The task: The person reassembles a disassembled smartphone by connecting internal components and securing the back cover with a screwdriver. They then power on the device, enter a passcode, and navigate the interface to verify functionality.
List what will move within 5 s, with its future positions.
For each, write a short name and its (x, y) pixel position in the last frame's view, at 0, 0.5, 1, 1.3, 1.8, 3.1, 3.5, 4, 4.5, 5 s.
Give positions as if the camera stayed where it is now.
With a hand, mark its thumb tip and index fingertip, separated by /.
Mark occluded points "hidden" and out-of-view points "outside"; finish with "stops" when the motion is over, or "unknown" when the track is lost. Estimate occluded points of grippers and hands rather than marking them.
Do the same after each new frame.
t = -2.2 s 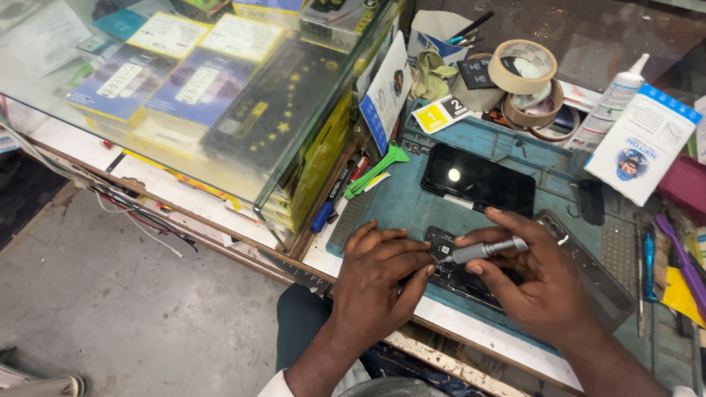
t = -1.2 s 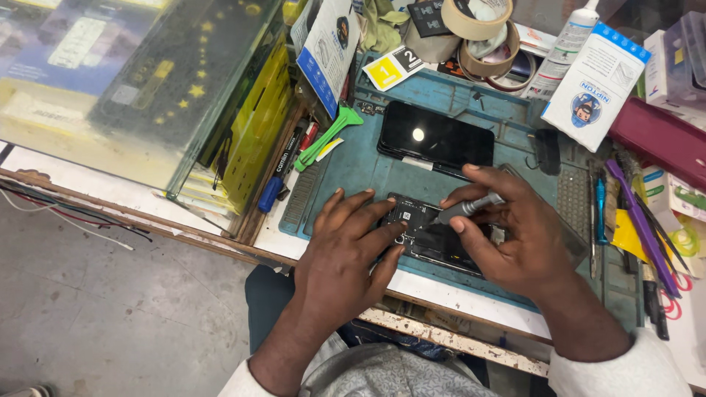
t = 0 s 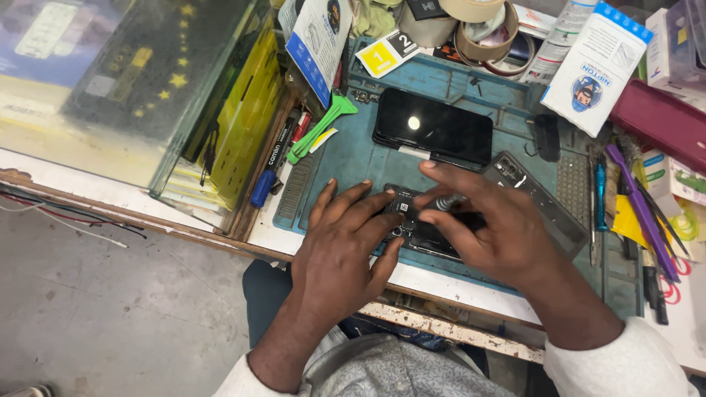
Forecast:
gray precision screwdriver: (439, 204) (442, 201) (444, 202) (444, 203) (447, 202) (628, 215) (608, 212) (620, 208) (580, 195) (453, 216)
opened smartphone with exposed internals: (435, 227) (436, 226) (438, 226) (435, 226) (437, 226) (448, 232) (452, 236) (460, 240) (470, 244) (444, 255)
left hand: (397, 241)/(399, 216) (397, 240)/(400, 214) (396, 240)/(399, 214) (396, 240)/(399, 214) (393, 235)/(397, 218) (397, 243)/(405, 187) (402, 246)/(408, 188) (409, 250)/(416, 191) (415, 253)/(419, 199) (394, 251)/(409, 205)
right hand: (426, 219)/(428, 161) (435, 216)/(434, 152) (434, 220)/(431, 163) (432, 220)/(430, 159) (430, 221)/(439, 162) (603, 216)/(665, 184) (592, 212)/(645, 181) (603, 207)/(664, 173) (556, 202)/(618, 142) (441, 229)/(464, 166)

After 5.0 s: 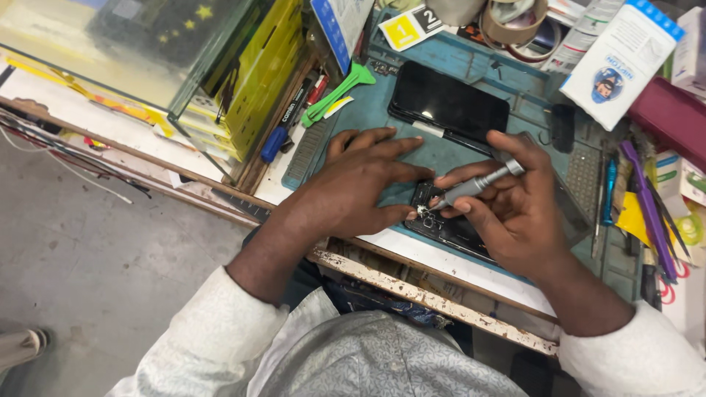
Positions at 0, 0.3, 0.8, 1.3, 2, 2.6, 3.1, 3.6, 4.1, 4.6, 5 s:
gray precision screwdriver: (474, 186) (469, 196) (465, 205) (466, 205) (437, 212) (441, 208) (448, 209) (451, 212) (448, 215) (454, 209) (454, 214)
left hand: (409, 220)/(428, 176) (409, 223)/(428, 175) (406, 223)/(429, 176) (408, 224)/(427, 178) (408, 221)/(426, 175) (403, 221)/(422, 172) (408, 223)/(428, 173) (399, 210)/(428, 173) (406, 219)/(422, 173) (405, 209)/(421, 169) (404, 243)/(425, 167)
right hand: (460, 200)/(493, 135) (456, 212)/(483, 155) (454, 221)/(482, 181) (456, 221)/(483, 182) (433, 239)/(432, 182) (437, 231)/(435, 176) (436, 226)/(433, 177) (441, 229)/(442, 175) (446, 234)/(445, 177) (445, 234)/(447, 178) (437, 233)/(446, 182)

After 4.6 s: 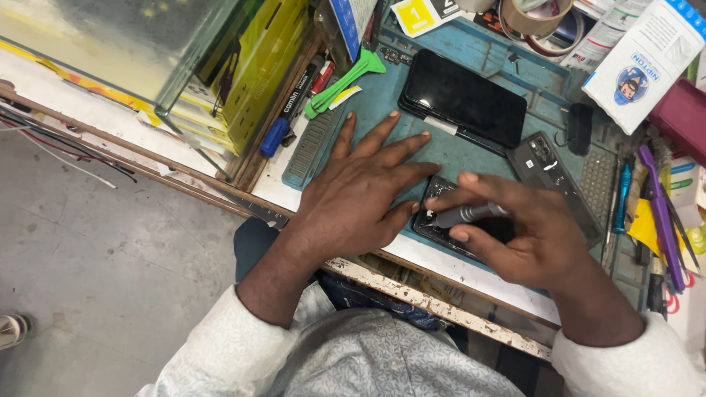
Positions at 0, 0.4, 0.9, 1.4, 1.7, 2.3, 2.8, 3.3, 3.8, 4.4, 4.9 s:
gray precision screwdriver: (464, 215) (465, 220) (493, 187) (480, 209) (487, 197) (514, 205) (554, 223) (562, 254) (600, 237) (512, 282) (463, 291)
opened smartphone with exposed internals: (472, 226) (467, 229) (467, 229) (462, 226) (467, 224) (490, 228) (497, 230) (493, 238) (503, 232) (403, 324) (387, 346)
left hand: (410, 209)/(429, 169) (408, 245)/(433, 166) (412, 242)/(429, 167) (413, 251)/(426, 150) (414, 245)/(417, 189) (461, 246)/(455, 190) (446, 211)/(463, 191) (445, 214)/(458, 196) (471, 187)/(492, 165) (412, 267)/(424, 261) (406, 290)/(416, 284)
right hand: (453, 240)/(460, 183) (444, 238)/(458, 187) (481, 202)/(516, 136) (438, 254)/(449, 177) (444, 250)/(456, 177) (473, 232)/(483, 170) (498, 211)/(513, 174) (499, 226)/(520, 192) (524, 201)/(565, 173) (449, 272)/(480, 225) (422, 286)/(429, 267)

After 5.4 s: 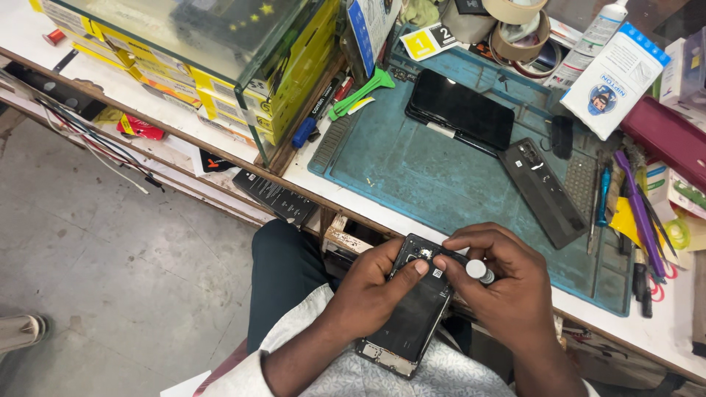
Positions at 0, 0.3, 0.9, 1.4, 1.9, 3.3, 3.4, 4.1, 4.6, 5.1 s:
gray precision screwdriver: (480, 271) (486, 274) (473, 264) (485, 278) (477, 275) (535, 248) (532, 246) (528, 228) (581, 226) (638, 280)
opened smartphone with exposed internals: (409, 308) (408, 309) (411, 316) (422, 311) (425, 311) (419, 309) (417, 309) (412, 315) (416, 310) (423, 287)
left hand: (426, 264)/(434, 259) (420, 263)/(432, 265) (428, 276)/(427, 268) (437, 284)/(432, 274) (439, 287)/(435, 277) (434, 269)/(442, 265) (431, 266)/(442, 263) (416, 255)/(436, 257) (418, 249)/(437, 254) (412, 221)/(432, 234)
right hand: (440, 265)/(449, 243) (440, 268)/(451, 249) (437, 267)/(444, 252) (447, 274)/(448, 258) (448, 278)/(451, 262) (489, 258)/(504, 254) (489, 256)/(499, 251) (494, 234)/(486, 226) (532, 221)/(533, 213) (609, 274)/(597, 253)

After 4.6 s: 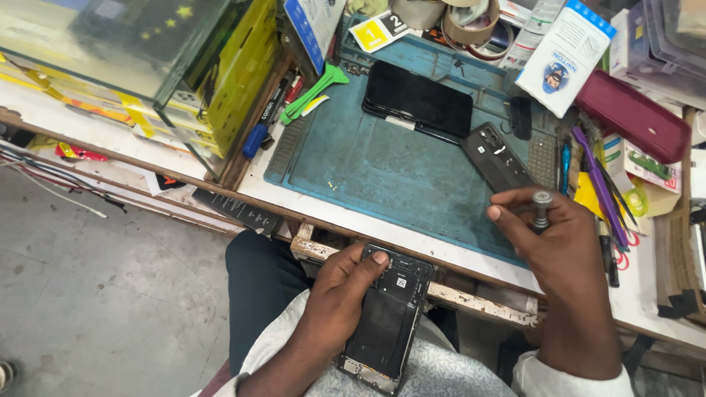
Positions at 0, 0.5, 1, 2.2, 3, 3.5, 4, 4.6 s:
gray precision screwdriver: (542, 211) (602, 258) (518, 273) (502, 190) (515, 185) (590, 130) (574, 139) (573, 137)
opened smartphone with exposed internals: (385, 319) (389, 295) (430, 229) (432, 191) (433, 187) (430, 186) (430, 187) (442, 191)
left hand: (381, 255)/(402, 257) (371, 228)/(393, 239) (394, 160)/(414, 175) (390, 203)/(378, 159) (393, 200)/(375, 156) (403, 218)/(374, 158) (402, 219)/(373, 162) (410, 226)/(384, 171)
right hand: (495, 211)/(495, 202) (574, 255)/(562, 235) (473, 276)/(475, 229) (477, 195)/(473, 183) (497, 193)/(493, 171) (605, 113)/(568, 125) (564, 130)/(562, 131) (571, 126)/(561, 129)

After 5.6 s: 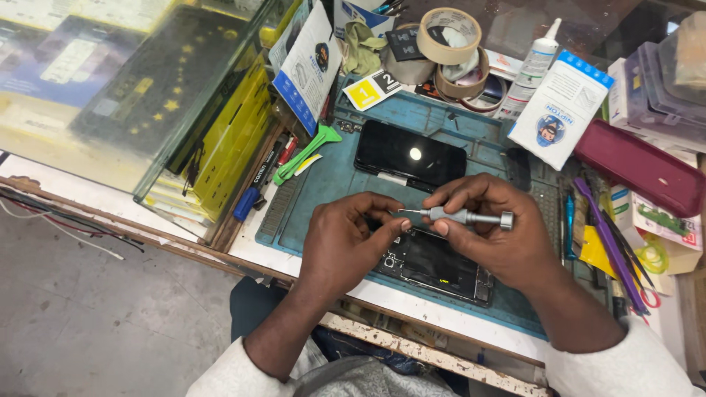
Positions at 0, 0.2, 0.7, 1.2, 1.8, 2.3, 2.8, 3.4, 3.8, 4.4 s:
gray precision screwdriver: (461, 217) (462, 215) (462, 218) (463, 205) (456, 206) (449, 206) (453, 194) (450, 191) (450, 194) (439, 216)
left hand: (402, 225)/(396, 210) (403, 222)/(396, 216) (398, 224)/(398, 218) (405, 236)/(410, 227) (395, 243)/(391, 210) (387, 256)/(377, 235) (390, 259)/(382, 233) (390, 262)/(381, 236) stops
right hand: (442, 225)/(450, 209) (443, 224)/(449, 208) (445, 227)/(452, 209) (444, 221)/(467, 165) (440, 221)/(453, 173) (437, 222)/(447, 175) (439, 204)/(456, 155) (438, 199)/(454, 152) (436, 206)/(450, 157) (428, 233)/(425, 182)

